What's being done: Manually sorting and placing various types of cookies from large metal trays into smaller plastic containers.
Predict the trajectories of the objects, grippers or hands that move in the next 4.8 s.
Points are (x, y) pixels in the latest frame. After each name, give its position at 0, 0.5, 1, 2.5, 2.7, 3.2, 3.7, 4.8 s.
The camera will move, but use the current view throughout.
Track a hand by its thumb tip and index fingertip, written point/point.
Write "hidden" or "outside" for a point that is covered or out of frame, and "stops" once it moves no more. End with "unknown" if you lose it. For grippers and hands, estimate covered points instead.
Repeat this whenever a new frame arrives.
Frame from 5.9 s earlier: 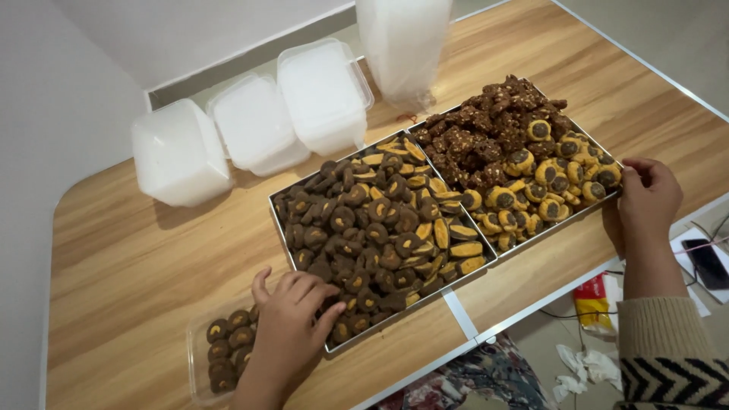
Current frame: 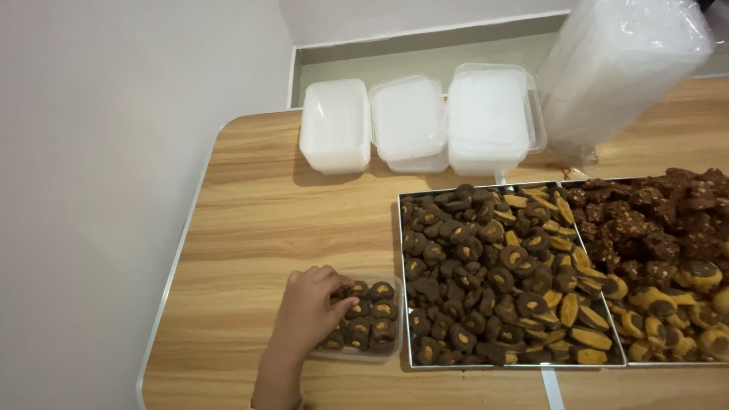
round chocolate cookie with nut: hidden hidden hidden (408, 292) (391, 302) (371, 323) hidden (382, 336)
left hand: (358, 303)/(354, 287) (357, 289)/(346, 273) (305, 233)/(314, 231) (328, 254)/(338, 249) (328, 254)/(339, 250) (331, 256)/(341, 252) (329, 256)/(339, 253) (325, 255)/(335, 251)

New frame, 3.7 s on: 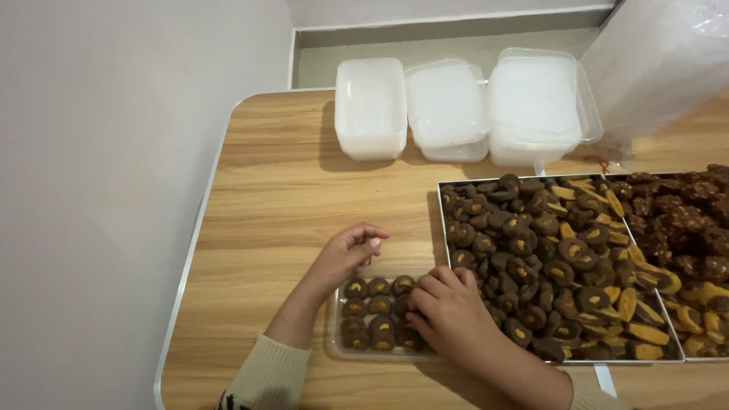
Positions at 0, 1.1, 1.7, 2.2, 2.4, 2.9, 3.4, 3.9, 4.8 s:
right hand: (410, 316)/(419, 308) (567, 242)/(565, 233) (617, 215)/(596, 222) (599, 224)/(602, 216) (592, 233)/(597, 208) (589, 240)/(587, 204) (591, 241)/(580, 213) (593, 243)/(592, 215) (600, 228)/(593, 214)

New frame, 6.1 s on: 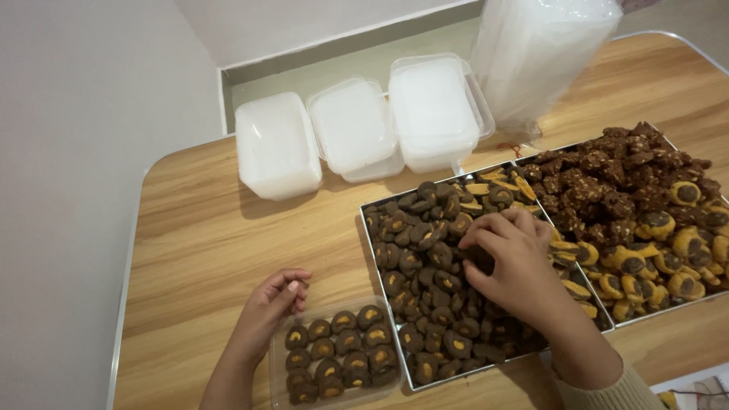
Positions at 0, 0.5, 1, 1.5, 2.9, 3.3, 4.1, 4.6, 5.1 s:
right hand: (466, 265)/(465, 253) (485, 240)/(484, 226) (453, 264)/(445, 248) (446, 267)/(445, 249) (530, 218)/(526, 202) (538, 221)/(534, 204) (483, 254)/(473, 234) (465, 281)/(455, 259) (464, 284)/(454, 263)

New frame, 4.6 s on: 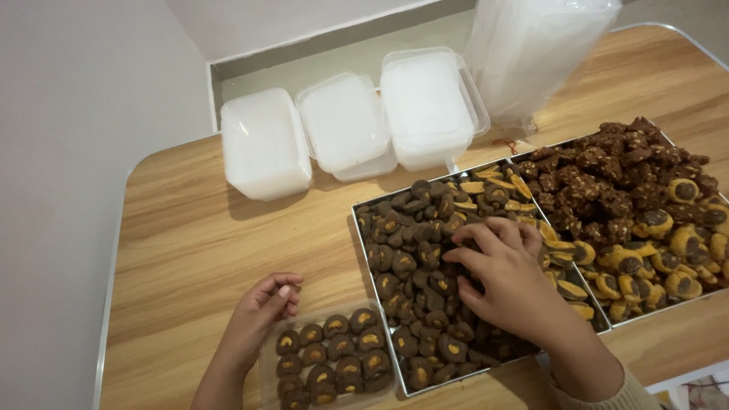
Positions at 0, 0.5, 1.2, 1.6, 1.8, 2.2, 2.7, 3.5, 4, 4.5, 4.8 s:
round chocolate cookie with nut: hidden hidden hidden hidden hidden (462, 260) (535, 214) (524, 199) (502, 215) (484, 252) (483, 275)
round chocolate cookie with nut: hidden hidden hidden hidden hidden (471, 245) (526, 200) (523, 190) (505, 204) (485, 241) (499, 266)
left hand: (289, 290)/(300, 283) (288, 289)/(299, 281) (289, 289)/(300, 282) (288, 289)/(299, 281) (288, 289)/(299, 281) (289, 289)/(300, 282) (290, 290)/(301, 282) (284, 290)/(295, 281) (242, 285)/(247, 273) (459, 284)/(450, 263) (487, 270)/(476, 289)
right hand: (459, 282)/(449, 260) (459, 286)/(449, 264) (457, 287)/(453, 266) (456, 286)/(451, 266) (455, 285)/(454, 267) (472, 262)/(468, 241) (552, 216)/(526, 195) (540, 200)/(521, 187) (509, 215)/(503, 219) (490, 246)/(468, 237) (487, 273)/(466, 260)

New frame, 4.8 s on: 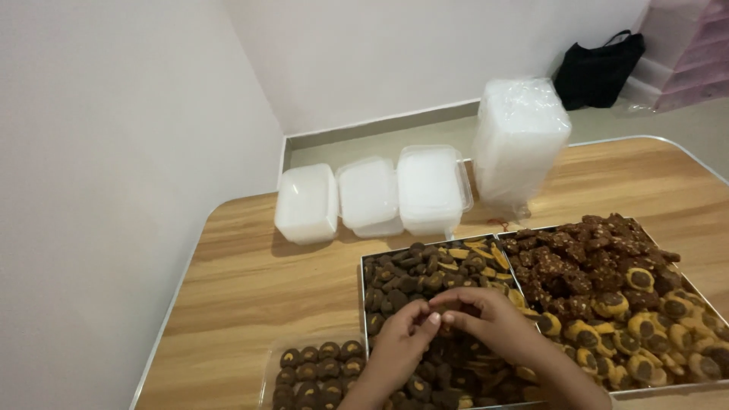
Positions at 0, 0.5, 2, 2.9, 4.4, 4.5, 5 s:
round chocolate cookie with nut: (437, 318) (339, 345) (303, 396) (307, 397) (283, 395) stops
round chocolate cookie with nut: (451, 312) (443, 307) (451, 307) (453, 306) (439, 314) (439, 315) (434, 320)
left hand: (439, 313)/(431, 328) (348, 337)/(350, 335) (322, 380)/(323, 392) (329, 388)/(325, 387) (447, 334)/(431, 319) (446, 330)/(430, 317) (438, 333)/(428, 312)
right hand: (440, 315)/(428, 305) (445, 311)/(436, 297) (454, 304)/(447, 299) (455, 304)/(449, 299) (491, 285)/(440, 281) (487, 292)/(434, 283) (480, 296)/(425, 284)

